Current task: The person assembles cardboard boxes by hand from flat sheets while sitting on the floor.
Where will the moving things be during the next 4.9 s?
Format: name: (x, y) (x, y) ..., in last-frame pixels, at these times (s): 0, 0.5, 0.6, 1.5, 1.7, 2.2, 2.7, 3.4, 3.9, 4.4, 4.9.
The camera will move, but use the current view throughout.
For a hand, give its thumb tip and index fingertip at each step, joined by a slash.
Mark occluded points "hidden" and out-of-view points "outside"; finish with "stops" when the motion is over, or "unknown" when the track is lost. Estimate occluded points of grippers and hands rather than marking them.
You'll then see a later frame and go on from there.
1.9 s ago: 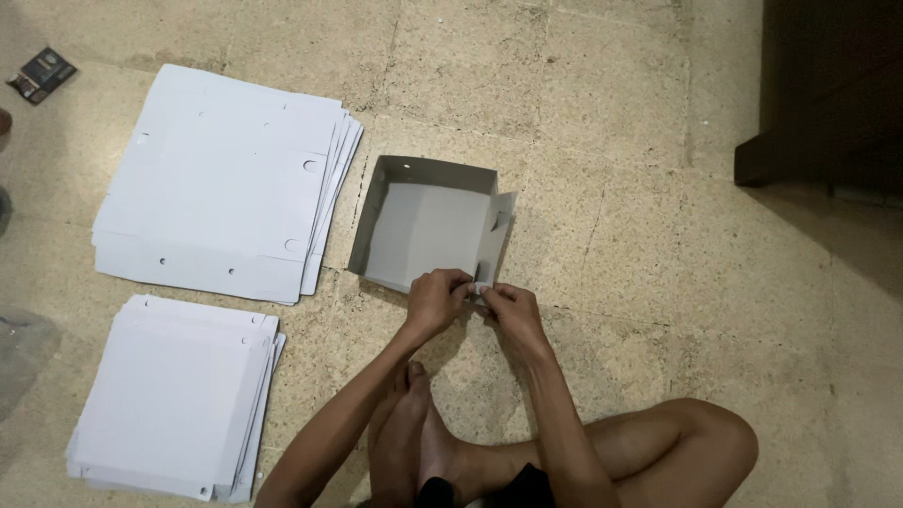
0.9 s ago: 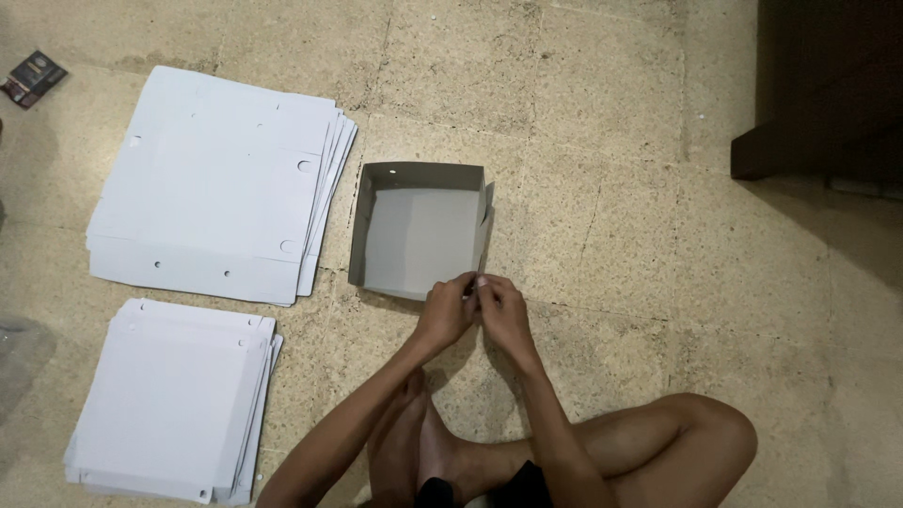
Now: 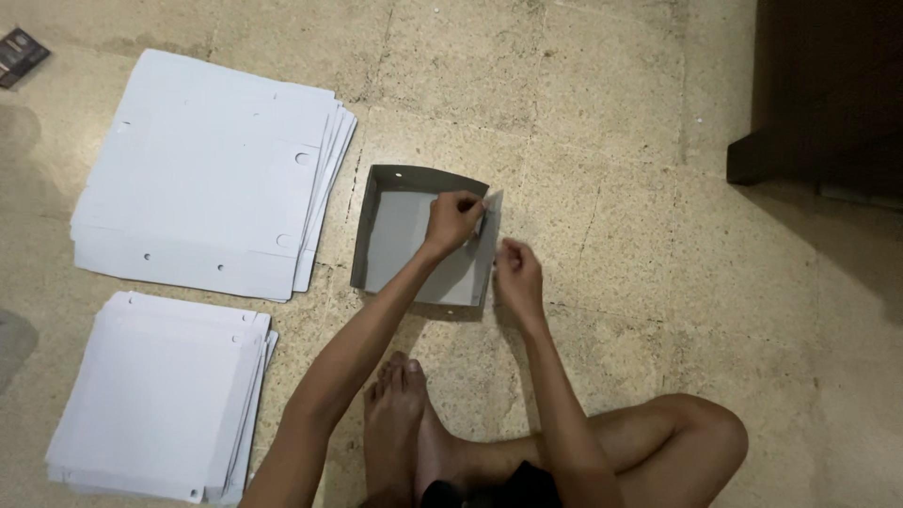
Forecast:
deep grey cardboard box: (423, 237) (423, 240) (423, 241) (424, 246) (425, 248) (447, 251) (458, 255) (460, 254) (462, 251) (463, 250) (488, 208)
left hand: (484, 203)/(482, 201) (479, 204)/(481, 205) (481, 205)/(483, 205) (460, 223)/(463, 210) (386, 191)/(364, 157) (402, 186)/(412, 174) (410, 196)/(422, 183) (411, 283)/(376, 234) (408, 298)/(401, 262) (410, 300)/(397, 262) (437, 257)/(418, 226)
right hand: (499, 249)/(502, 242) (494, 211)/(490, 218) (491, 212)/(487, 221) (482, 211)/(503, 201) (481, 217)/(491, 204) (507, 205)/(502, 189) (520, 209)/(510, 202) (497, 305)/(542, 258) (493, 315)/(511, 281) (493, 317)/(527, 284) (524, 280)/(539, 246)

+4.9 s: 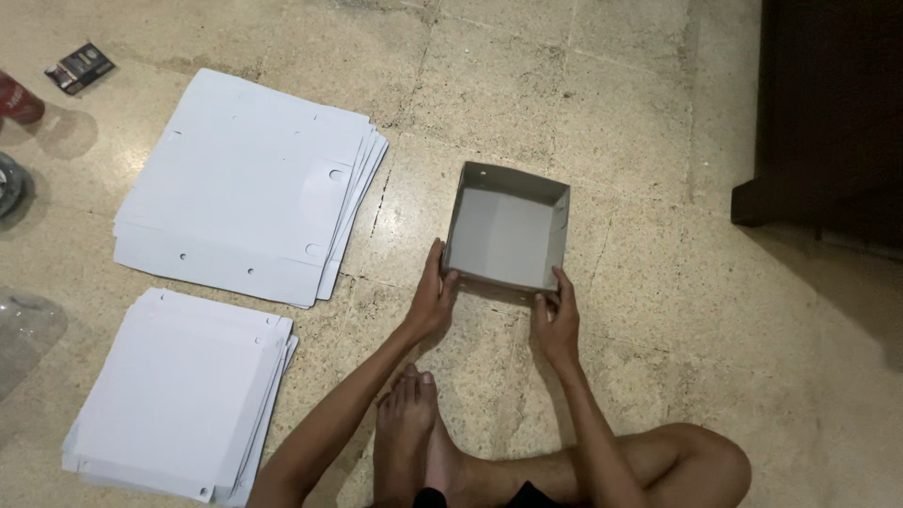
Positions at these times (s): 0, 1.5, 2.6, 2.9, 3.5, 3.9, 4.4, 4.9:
deep grey cardboard box: (505, 230) (543, 217) (543, 217) (543, 217) (543, 217) (543, 217) (509, 220) (516, 201)
shallow grey and white cardboard lid: (179, 391) (183, 393) (181, 392) (156, 403) (20, 331) (427, 278) (559, 314) (549, 309)
left hand: (459, 271)/(441, 241) (229, 368)/(192, 355) (229, 365)/(192, 352) (237, 410)/(182, 368) outside (340, 274)/(358, 258) (473, 253)/(462, 230) (473, 232)/(460, 232)
right hand: (538, 298)/(554, 267) (263, 352)/(279, 325) (265, 347)/(277, 343) (222, 346)/(234, 345) (332, 305)/(327, 279) (523, 297)/(529, 263) (618, 346)/(638, 338) (612, 349)/(612, 332)

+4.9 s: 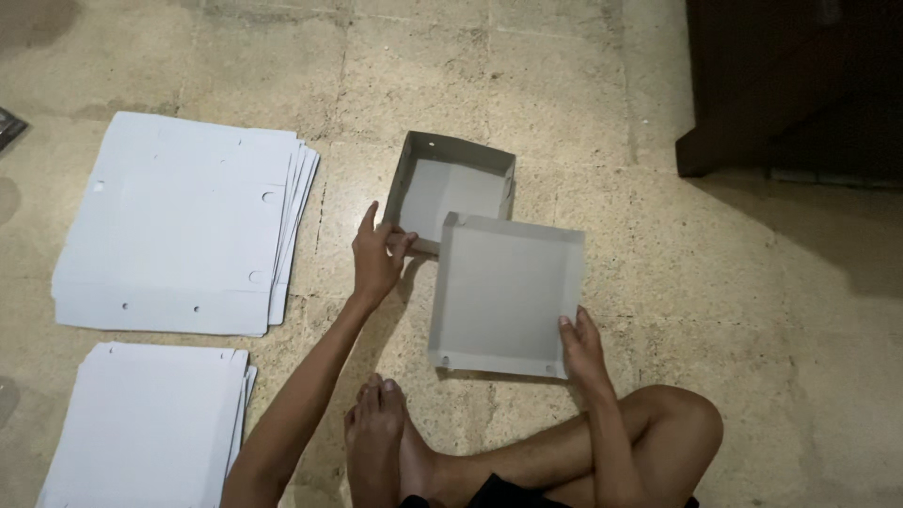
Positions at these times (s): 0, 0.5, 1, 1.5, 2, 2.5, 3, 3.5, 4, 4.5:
deep grey cardboard box: (449, 195) (442, 178) (418, 164) stops
shallow grey and white cardboard lid: (506, 296) (486, 323) (471, 329) (450, 330) (474, 344) (504, 335) (491, 285) (448, 285) (443, 280) (436, 278)
left hand: (414, 233)/(402, 234) (413, 209)/(396, 205) (511, 293)/(513, 259) (507, 278)/(514, 275) (542, 355)/(532, 324) (538, 396)/(562, 383) (513, 358)/(509, 349) (502, 350)/(494, 347) (492, 341)/(489, 340) (483, 342)/(483, 335)
right hand: (573, 326)/(574, 308) (542, 335)/(539, 322) (538, 286)/(549, 278) (520, 295)/(521, 292) (554, 324)/(558, 327) (573, 364)/(577, 368) (525, 341)/(530, 342) (515, 331)/(502, 331) (496, 333)/(487, 341) (493, 334)/(486, 335)

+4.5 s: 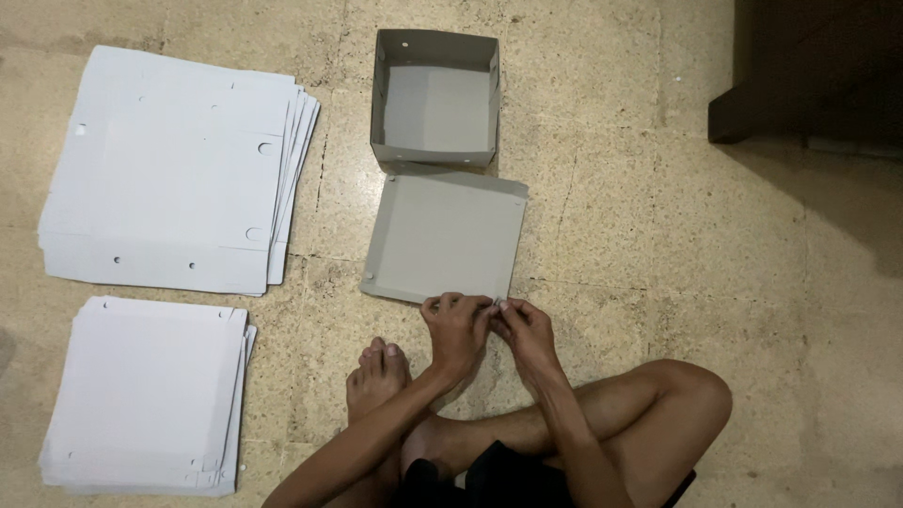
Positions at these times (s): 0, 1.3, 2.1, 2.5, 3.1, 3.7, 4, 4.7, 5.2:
shallow grey and white cardboard lid: (443, 241) (440, 234) (430, 237) (435, 256) (427, 264) (415, 273) (407, 278) (399, 276) (397, 275)
left hand: (490, 309)/(490, 302) (488, 303)/(491, 301) (478, 308)/(482, 302) (471, 306)/(478, 296) (499, 214)/(504, 212) (480, 221)/(483, 215) (478, 241)/(479, 235) (473, 248)/(476, 240) (468, 250)/(474, 244)
right hand: (501, 302)/(494, 302) (492, 298)/(486, 301) (489, 299)/(480, 302) (483, 317)/(485, 326) (483, 323)/(487, 335) (487, 291)/(488, 300) (485, 247)/(483, 246) (478, 247)/(476, 246) (473, 248)/(473, 247)

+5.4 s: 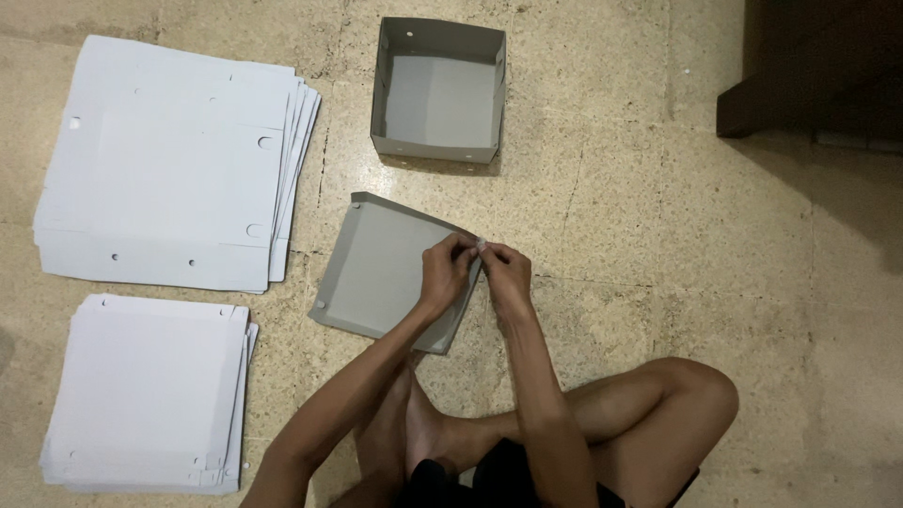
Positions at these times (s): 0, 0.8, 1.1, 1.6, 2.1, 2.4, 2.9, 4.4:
shallow grey and white cardboard lid: (399, 272) (418, 251) (434, 262) (430, 259) (437, 256) (431, 246) (473, 258) (452, 245)
left hand: (475, 250)/(480, 246) (497, 278)/(494, 276) (498, 315)/(495, 315) (469, 328)/(470, 330) (459, 332)/(459, 334) (438, 325)/(442, 323) (426, 325)/(426, 320) (494, 317)/(489, 320)
right hand: (476, 246)/(476, 244) (503, 279)/(498, 251) (503, 317)/(493, 305) (477, 331)/(474, 332) (505, 239)/(522, 227) (509, 236)/(521, 231) (535, 303)/(547, 300) (499, 310)/(492, 319)

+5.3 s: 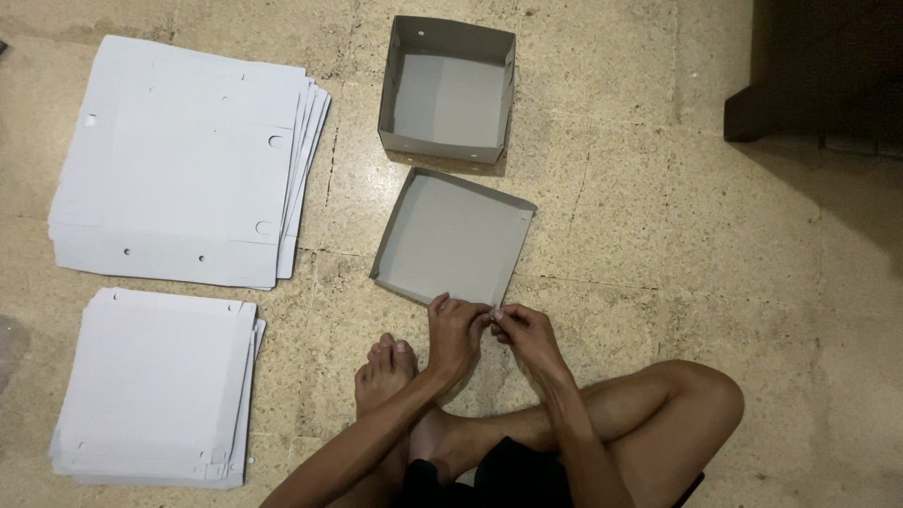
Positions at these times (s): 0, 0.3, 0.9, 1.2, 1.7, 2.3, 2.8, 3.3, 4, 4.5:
left hand: (485, 315)/(490, 310) (485, 318)/(492, 313) (484, 311)/(487, 307) (483, 310)/(488, 306) (484, 312)/(489, 305) (482, 310)/(488, 301) (479, 308)/(482, 301) (483, 308)/(483, 302) (472, 300)/(481, 296) (468, 285)/(473, 281)
right hand: (493, 313)/(488, 315) (495, 308)/(490, 313) (492, 304)/(489, 310) (490, 303)/(488, 307) (488, 301)/(488, 303) (487, 300)/(485, 300) (485, 299)/(482, 293) (485, 300)/(481, 294) (484, 305)/(480, 303) (477, 304)/(476, 320)

